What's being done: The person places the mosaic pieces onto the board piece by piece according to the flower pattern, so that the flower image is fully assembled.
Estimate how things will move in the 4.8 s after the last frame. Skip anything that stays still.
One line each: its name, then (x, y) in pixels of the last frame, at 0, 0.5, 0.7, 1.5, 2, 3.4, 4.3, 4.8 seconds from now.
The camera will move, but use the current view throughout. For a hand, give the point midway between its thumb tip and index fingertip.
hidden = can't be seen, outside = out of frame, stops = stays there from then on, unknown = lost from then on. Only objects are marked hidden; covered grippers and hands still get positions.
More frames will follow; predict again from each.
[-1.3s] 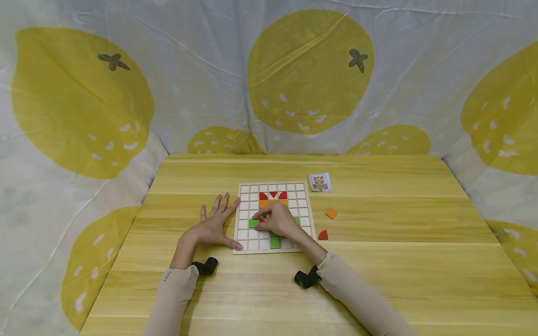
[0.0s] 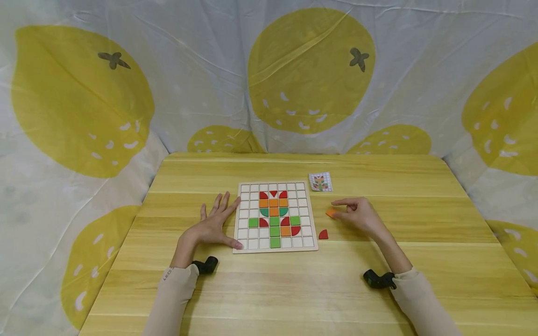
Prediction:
orange square tile: (331, 213) (330, 213) (328, 213) (287, 222) (265, 231) stops
right hand: (327, 211) (326, 215) (326, 216) (284, 224) (261, 234) (312, 221) (321, 232) (319, 233)

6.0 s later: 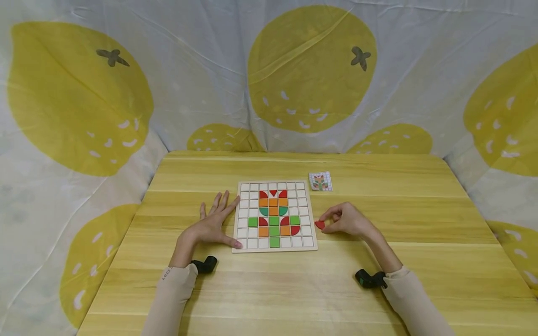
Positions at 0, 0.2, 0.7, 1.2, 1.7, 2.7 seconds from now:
red quarter-circle tile: (319, 225) (318, 218) (271, 228) (253, 232) stops
right hand: (317, 227) (313, 221) (267, 231) (248, 235) stops

